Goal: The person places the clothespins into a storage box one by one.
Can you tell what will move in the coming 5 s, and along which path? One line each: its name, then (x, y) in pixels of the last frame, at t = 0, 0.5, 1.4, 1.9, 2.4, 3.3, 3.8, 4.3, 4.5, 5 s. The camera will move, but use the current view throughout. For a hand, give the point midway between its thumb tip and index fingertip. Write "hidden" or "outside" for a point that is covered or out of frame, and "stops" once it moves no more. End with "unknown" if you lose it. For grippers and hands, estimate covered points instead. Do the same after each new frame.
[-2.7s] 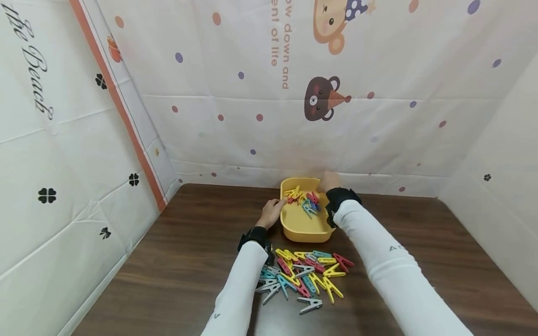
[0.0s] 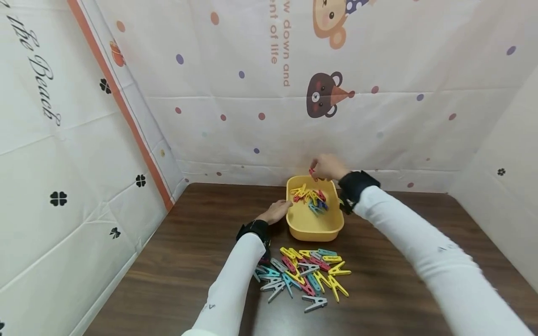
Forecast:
teal clothespin: (328, 253) (328, 253) (328, 253) (328, 253) (328, 253) (331, 260) (320, 194) (312, 187) hidden hidden
right hand: (316, 177) (312, 199) (345, 265) (340, 258) (333, 264) (339, 270) (323, 200) (320, 187) (317, 190) (317, 184)

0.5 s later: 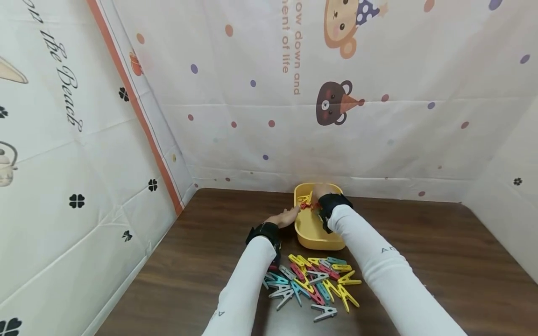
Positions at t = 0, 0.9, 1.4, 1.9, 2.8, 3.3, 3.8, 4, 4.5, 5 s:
teal clothespin: (337, 261) (337, 261) (337, 261) (337, 261) (341, 267) (330, 200) (321, 193) hidden hidden hidden
right hand: (321, 205) (356, 272) (350, 265) (343, 271) (349, 277) (333, 206) (328, 193) (326, 196) (326, 190) (349, 307)

